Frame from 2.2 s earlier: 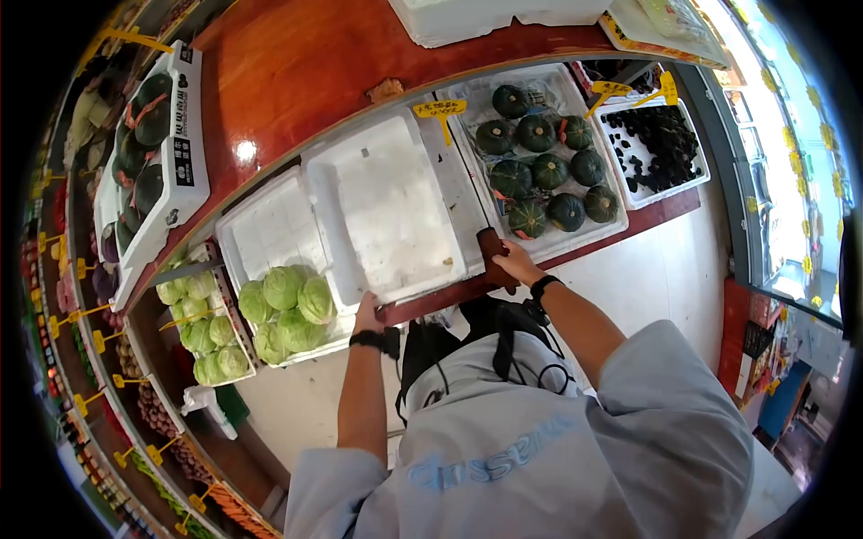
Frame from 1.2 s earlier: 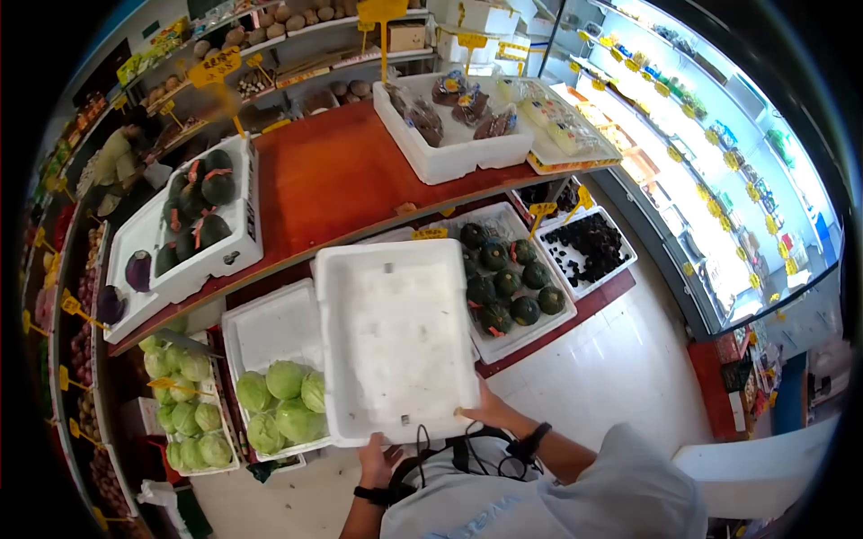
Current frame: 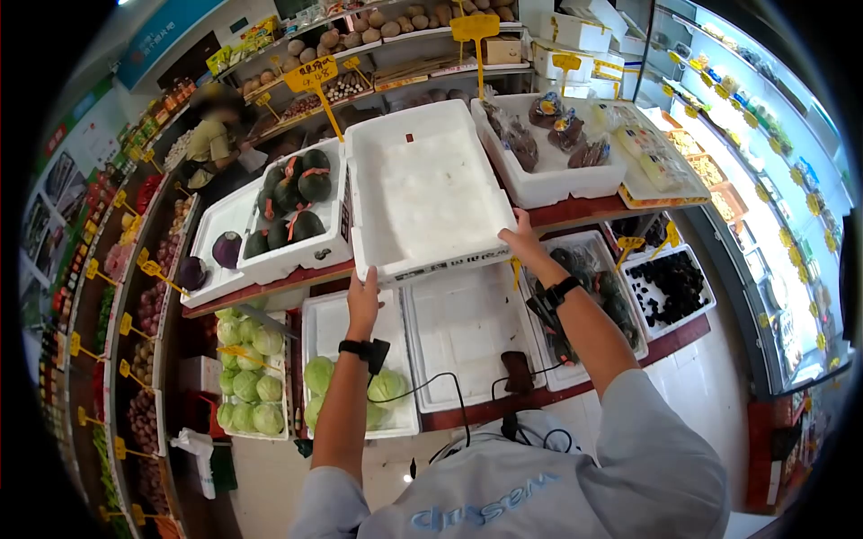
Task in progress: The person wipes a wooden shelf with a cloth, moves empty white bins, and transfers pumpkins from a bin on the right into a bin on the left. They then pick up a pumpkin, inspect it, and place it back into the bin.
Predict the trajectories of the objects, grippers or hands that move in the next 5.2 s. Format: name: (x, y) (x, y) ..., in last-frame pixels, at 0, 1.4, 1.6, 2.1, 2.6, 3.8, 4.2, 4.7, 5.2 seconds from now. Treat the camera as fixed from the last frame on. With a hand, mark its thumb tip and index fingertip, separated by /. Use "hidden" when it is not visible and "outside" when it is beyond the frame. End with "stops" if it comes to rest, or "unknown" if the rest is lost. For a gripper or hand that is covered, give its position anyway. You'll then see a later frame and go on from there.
white foam box: (429, 191) (429, 168) (428, 167) (432, 176) stops
small green pumpkin with orange tape: (564, 348) (564, 348) (564, 348) (564, 348) (564, 348) (578, 345) (540, 238) (397, 126) (389, 140)
left hand: (375, 266)/(371, 263) (377, 210)/(375, 216) (377, 208)/(372, 214) (344, 272)/(354, 263) (403, 415)/(410, 415) (367, 342)/(370, 340) (393, 255)/(391, 253) stops
right hand: (502, 226)/(514, 204) (489, 179)/(492, 167) (488, 179)/(491, 167) (567, 258)/(561, 264) (589, 390)/(595, 374) (574, 338)/(585, 333) (544, 252)/(553, 206) (395, 134)/(400, 111) (383, 138)/(390, 126)

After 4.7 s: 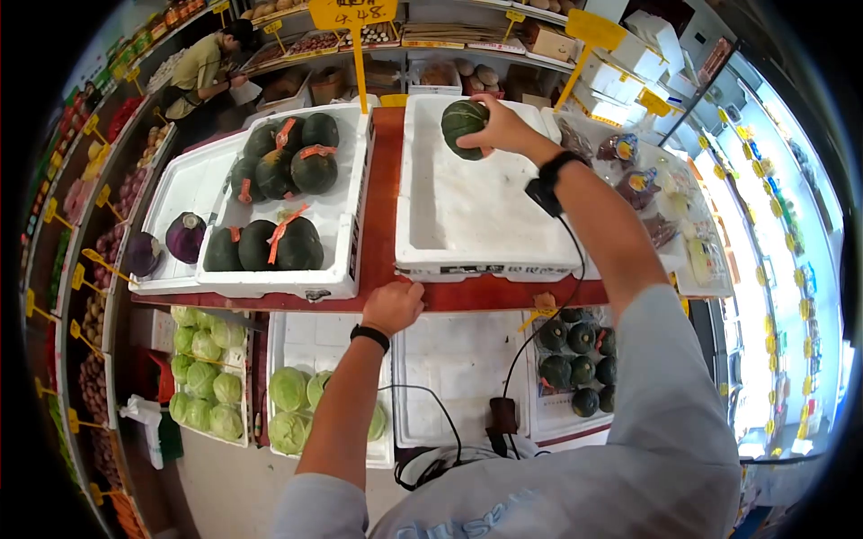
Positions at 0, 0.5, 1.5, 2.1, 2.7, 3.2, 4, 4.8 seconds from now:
small green pumpkin with orange tape: (465, 128) (430, 127) stops
left hand: (416, 297)/(412, 293) (418, 298)/(413, 293) (416, 295)/(414, 291) (409, 290)/(414, 281) (396, 282)/(403, 271) stops
right hand: (462, 142)/(472, 104) (425, 124)/(434, 108) (477, 125)/(480, 134) (633, 349)/(626, 341) (576, 395)/(603, 391) (577, 399)/(607, 392) (579, 398)/(606, 383) (575, 401)/(592, 389)

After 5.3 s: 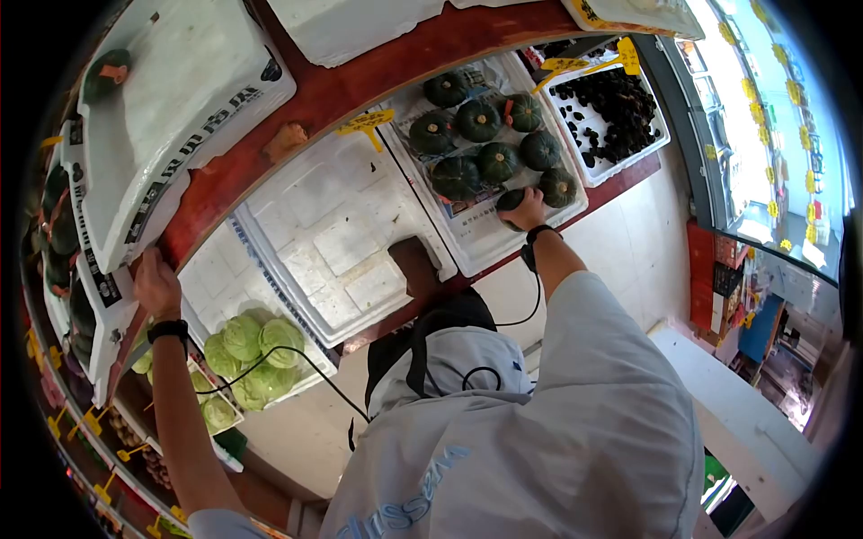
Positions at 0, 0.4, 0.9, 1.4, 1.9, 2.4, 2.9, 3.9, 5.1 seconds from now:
green pumpkin with yellow patch: (514, 208) (492, 227) hidden (90, 125) (105, 116) stops
large green pumpkin with orange tape: (456, 178) (456, 178) (456, 178) (456, 178) (456, 178) (456, 178) (456, 178) (446, 242) (105, 190)
right hand: (501, 212)/(527, 182) (488, 228)/(492, 203) unknown

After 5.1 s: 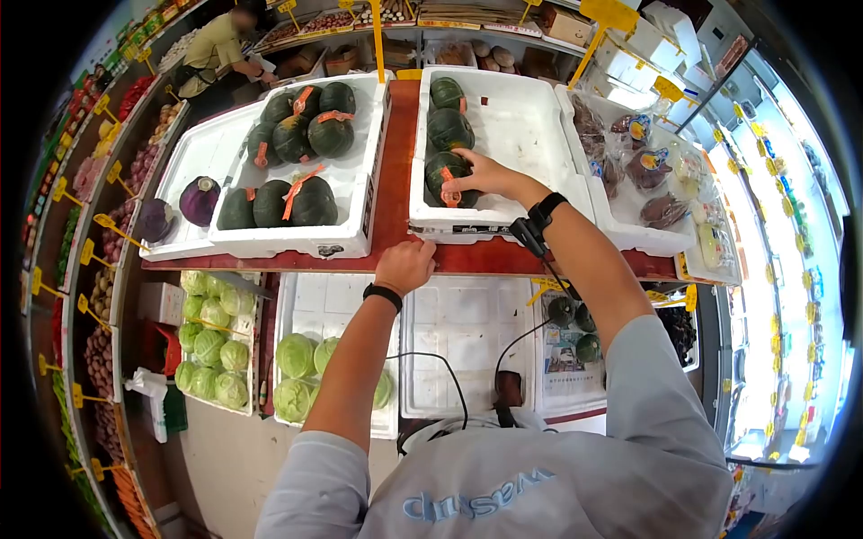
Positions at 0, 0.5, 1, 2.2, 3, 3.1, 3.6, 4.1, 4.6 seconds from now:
dark green pumpkin: (561, 311) (561, 311) (561, 311) (562, 309) (548, 324) (549, 335) (571, 265) (499, 182) (498, 191)
right hand: (443, 186)/(450, 153) (438, 179)/(447, 156) (436, 174)/(449, 157) (555, 315)/(578, 301) (539, 324)/(561, 306) (538, 336)/(558, 317) (565, 291)/(585, 225) (494, 196)/(493, 152) (477, 196)/(477, 157)

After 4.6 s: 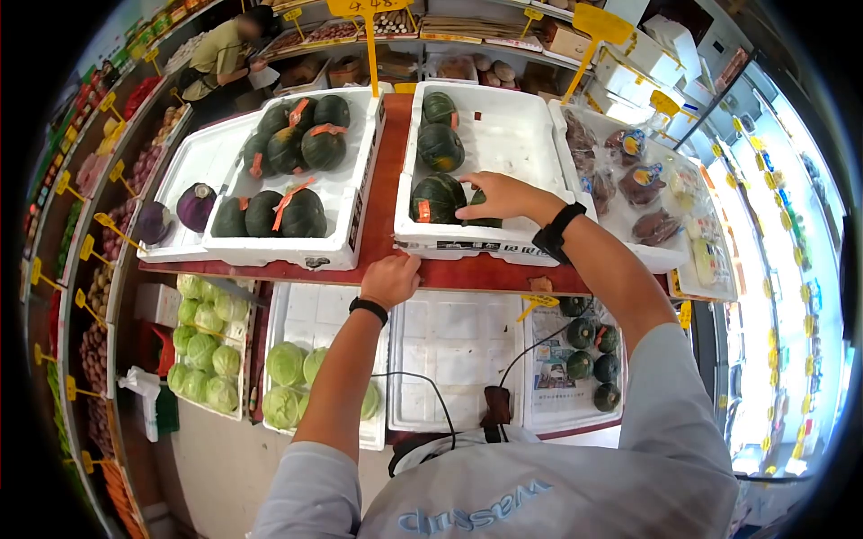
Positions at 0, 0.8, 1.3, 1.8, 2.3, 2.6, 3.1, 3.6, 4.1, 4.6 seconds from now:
dark green pumpkin: (484, 208) (482, 212) (484, 203) (516, 213) (474, 189) (473, 196) (472, 198) (478, 205) stops
left hand: (412, 268)/(412, 263) (414, 270)/(411, 264) (413, 270)/(412, 263) (413, 269)/(411, 263) (412, 269)/(412, 263) (412, 269)/(412, 263) (412, 269)/(412, 263) (413, 269)/(412, 264) (405, 266)/(412, 256) (395, 262)/(400, 259)
right hand: (462, 212)/(465, 173) (436, 216)/(429, 168) (491, 219)/(483, 184) (527, 233)/(494, 197) (479, 211)/(475, 162) (483, 219)/(466, 169) (474, 217)/(459, 169) (544, 169)/(531, 167) (588, 362)/(595, 354) (568, 363)/(593, 351)

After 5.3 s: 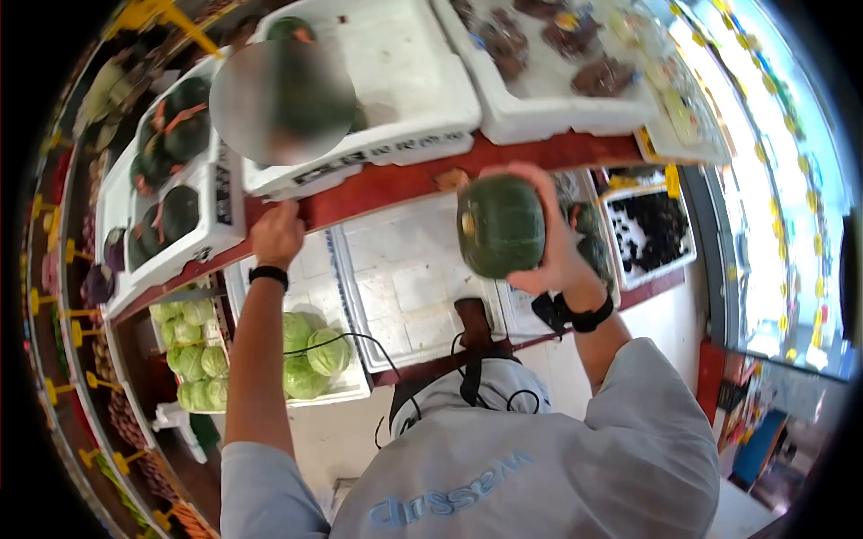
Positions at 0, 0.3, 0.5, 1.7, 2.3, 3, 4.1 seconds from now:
green ribbed pumpkin: (502, 225) (375, 77) (384, 90) (388, 104) stops
dark green pumpkin: (550, 217) (550, 217) (550, 217) (550, 217) (548, 210) (543, 247) (507, 280)
right hand: (512, 262)/(508, 161) (379, 110)/(367, 30) (388, 111)/(366, 61) (564, 155)/(552, 160) (536, 218)/(564, 199) (534, 244)/(559, 229) (527, 282)/(504, 247)

